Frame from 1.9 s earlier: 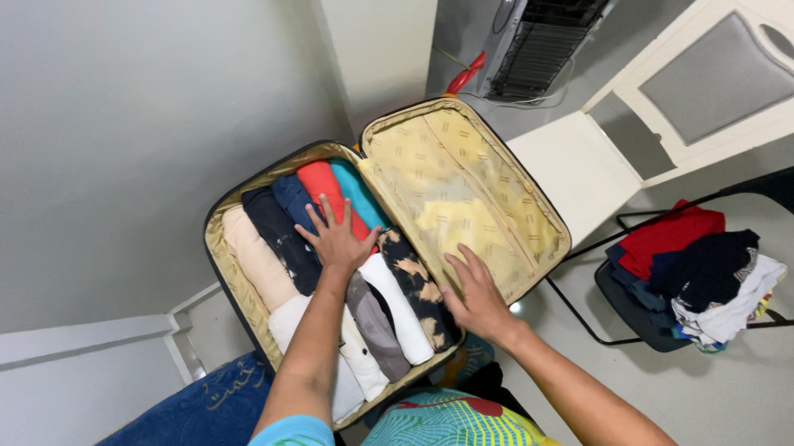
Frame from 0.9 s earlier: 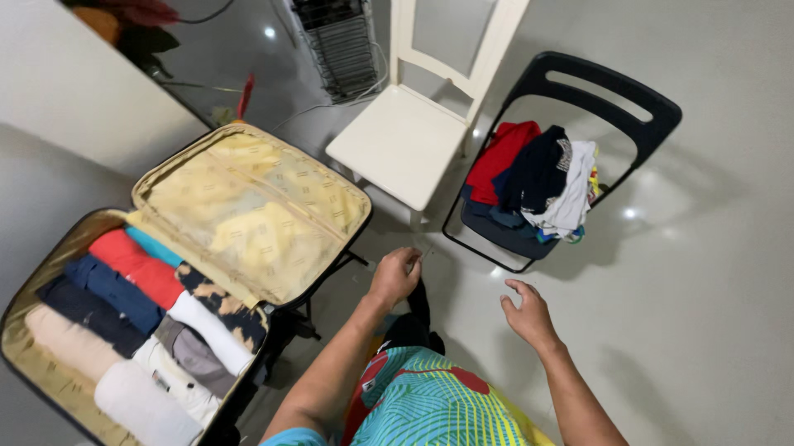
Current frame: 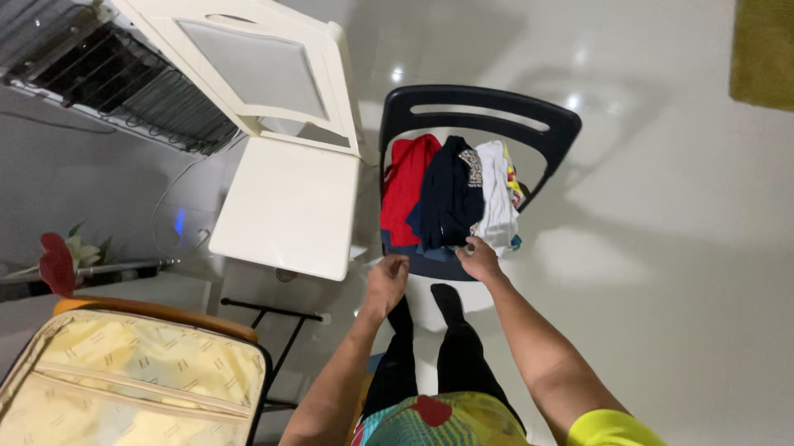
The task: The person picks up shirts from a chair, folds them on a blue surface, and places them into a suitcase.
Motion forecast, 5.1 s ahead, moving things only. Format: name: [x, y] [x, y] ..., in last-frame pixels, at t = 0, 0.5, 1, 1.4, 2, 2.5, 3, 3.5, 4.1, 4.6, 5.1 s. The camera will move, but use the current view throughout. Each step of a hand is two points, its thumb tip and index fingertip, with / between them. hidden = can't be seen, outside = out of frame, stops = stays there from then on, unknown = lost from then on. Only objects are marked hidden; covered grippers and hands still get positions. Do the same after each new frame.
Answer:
dark navy T-shirt with patterned pocket: [449, 193] [448, 192] [437, 249] [406, 320] outside outside outside outside outside outside outside
left hand: [405, 264]/[405, 259] [395, 277]/[394, 275] [421, 237]/[428, 237] [432, 367]/[430, 362] outside outside outside outside outside outside outside
right hand: [456, 250]/[466, 238] [448, 225]/[457, 218] [448, 302]/[451, 298] [405, 262]/[397, 280] outside outside outside outside outside outside outside

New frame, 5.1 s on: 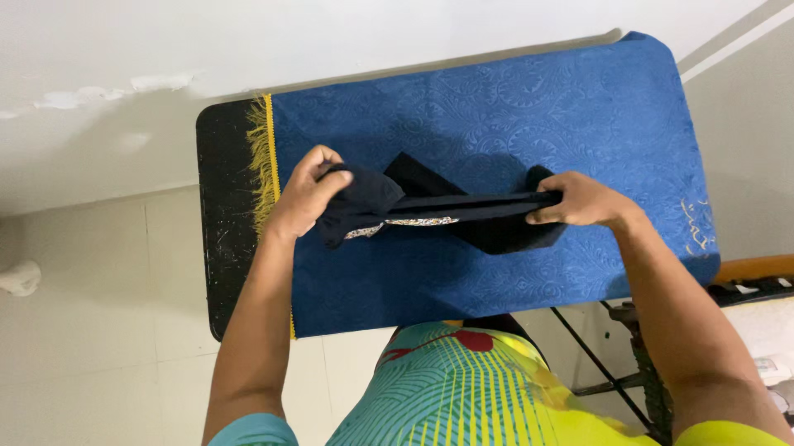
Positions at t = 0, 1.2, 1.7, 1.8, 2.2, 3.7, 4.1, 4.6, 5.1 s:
dark navy T-shirt with patterned pocket: [444, 208] [527, 213] [516, 192] [508, 157] outside [489, 185] [492, 183] [492, 176] [488, 161]
left hand: [344, 180]/[341, 169] [385, 178]/[378, 167] [385, 168]/[364, 152] [371, 106]/[340, 82] outside [367, 308]/[368, 290] [406, 334]/[405, 293] [373, 278]/[374, 269] [361, 201]/[341, 203]
right hand: [538, 223]/[545, 211] [677, 193]/[697, 192] [652, 143]/[657, 133] [677, 92]/[678, 79] [792, 15]/[788, 4] [624, 282]/[614, 272] [619, 283]/[614, 273] [637, 255]/[635, 255] [616, 219]/[622, 220]

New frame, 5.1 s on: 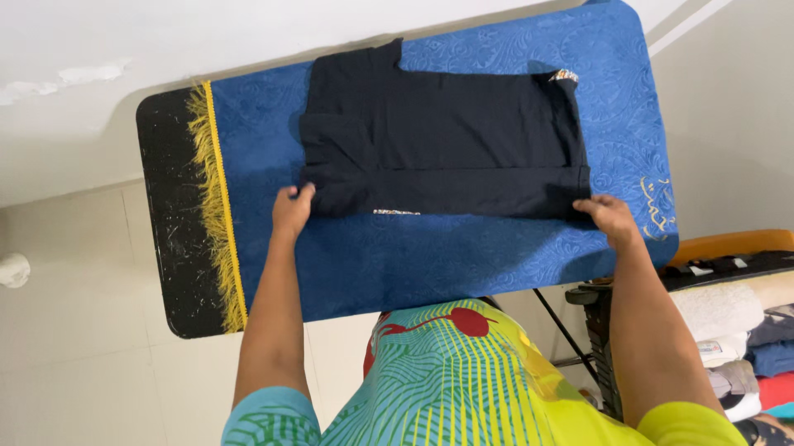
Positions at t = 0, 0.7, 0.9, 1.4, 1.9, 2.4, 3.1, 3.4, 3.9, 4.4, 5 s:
dark navy T-shirt with patterned pocket: [442, 141] [441, 139] [444, 140] [433, 99] [435, 37] [436, 156] [443, 167] [443, 167] [438, 170] [440, 175] [446, 184]
left hand: [310, 187]/[293, 190] [299, 187]/[293, 185] [273, 185]/[263, 180] [158, 42]/[161, 38] [175, 97]/[153, 92] [302, 235]/[287, 229] [317, 232]/[292, 227] [365, 188]/[352, 173] [385, 114]/[393, 95] [358, 83]/[355, 78] [338, 140]/[341, 125]
right hand: [576, 199]/[585, 198] [592, 199]/[605, 191] [634, 183]/[656, 172] outside [709, 27]/[738, 15] [584, 196]/[598, 182] [596, 191]/[605, 188] [571, 159]/[578, 144] [540, 106]/[537, 84] [560, 91]/[556, 88] [584, 115]/[584, 112]

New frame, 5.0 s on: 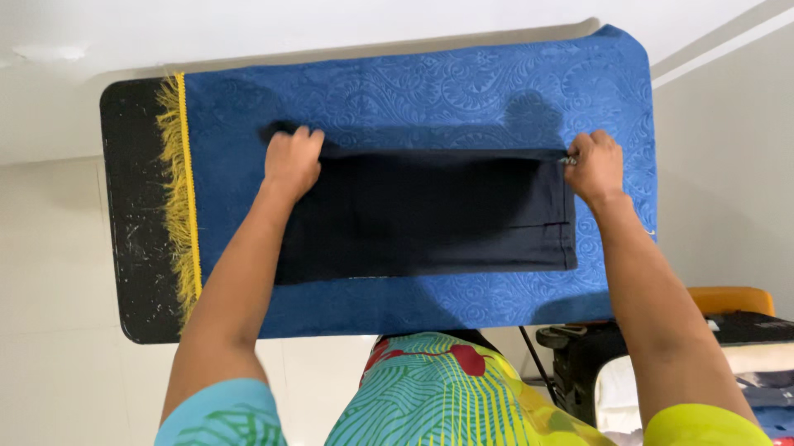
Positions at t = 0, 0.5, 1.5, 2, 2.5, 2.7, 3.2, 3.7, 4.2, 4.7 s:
dark navy T-shirt with patterned pocket: [424, 213] [421, 224] [421, 224] [416, 225] [344, 230] [342, 226] [343, 232] [335, 233] [344, 228] [348, 227]
left hand: [312, 159]/[317, 143] [324, 253]/[329, 242] [344, 280]/[336, 267] [336, 245]/[326, 228] [338, 268]/[321, 242] [318, 271]/[305, 252] [307, 259]/[295, 245] [283, 259]/[269, 249] [289, 270]/[265, 260] [284, 265]/[278, 254]
right hand: [574, 156]/[575, 154] [566, 211]/[563, 206] [553, 214]/[575, 221] [559, 209]/[560, 208] [360, 211]/[367, 194] [302, 233]/[307, 218] [305, 188]/[297, 173] [290, 191]/[287, 167] [393, 183]/[410, 160] [419, 186]/[423, 181]

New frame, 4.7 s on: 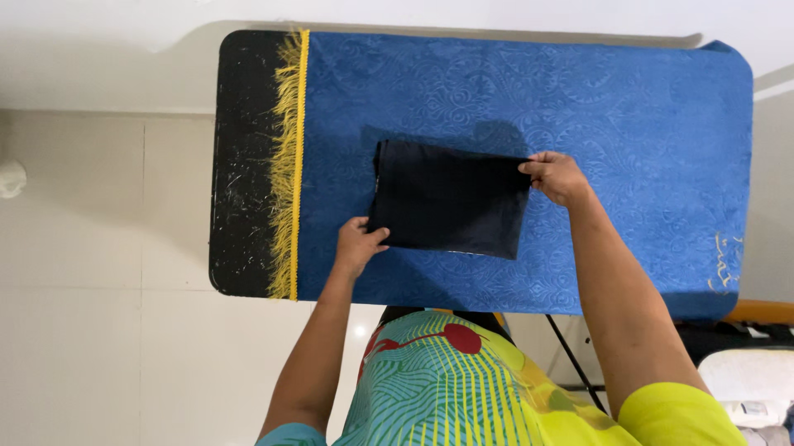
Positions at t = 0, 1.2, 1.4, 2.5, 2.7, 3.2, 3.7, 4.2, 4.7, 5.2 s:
dark navy T-shirt with patterned pocket: [449, 199] [448, 177] [475, 143] [487, 135] [488, 136] [480, 173] [488, 180] stops
left hand: [386, 229]/[374, 218] [360, 145]/[355, 131] [383, 77]/[382, 64] [450, 197]/[443, 194] [451, 196]/[444, 195] [431, 239]/[422, 230] [468, 221]/[465, 202] [459, 184]/[445, 153] [488, 157]/[487, 127] [453, 168]/[436, 138]
right hand: [523, 167]/[526, 163] [544, 172]/[543, 173] [579, 155]/[579, 157] [530, 207]/[529, 203] [532, 204]/[528, 205] [526, 244]/[533, 243] [513, 222]/[518, 208] [517, 187]/[537, 160] [501, 160]/[510, 130] [525, 183]/[548, 156]

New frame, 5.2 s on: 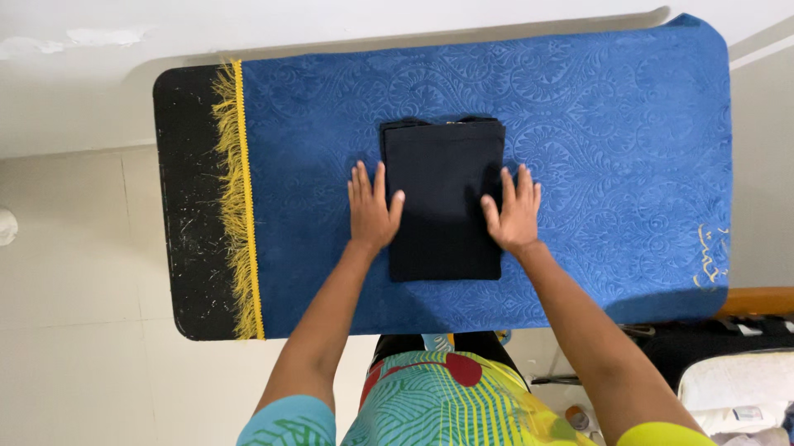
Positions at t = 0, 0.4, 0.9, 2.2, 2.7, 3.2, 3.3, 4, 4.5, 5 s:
left hand: [404, 195]/[382, 165] [428, 291]/[437, 265] [401, 267]/[399, 257] [400, 265]/[404, 244] [399, 240]/[396, 233] [405, 252]/[408, 246] [406, 258]/[414, 250] [404, 228]/[396, 215] [402, 215]/[391, 213] [414, 225]/[403, 212]
right hand: [482, 202]/[504, 170] [457, 290]/[448, 262] [501, 267]/[498, 256] [491, 258]/[482, 240] [501, 240]/[501, 238] [502, 252]/[499, 245] [502, 256]/[496, 247] [506, 229]/[506, 222] [506, 219]/[508, 216] [494, 242]/[491, 220]

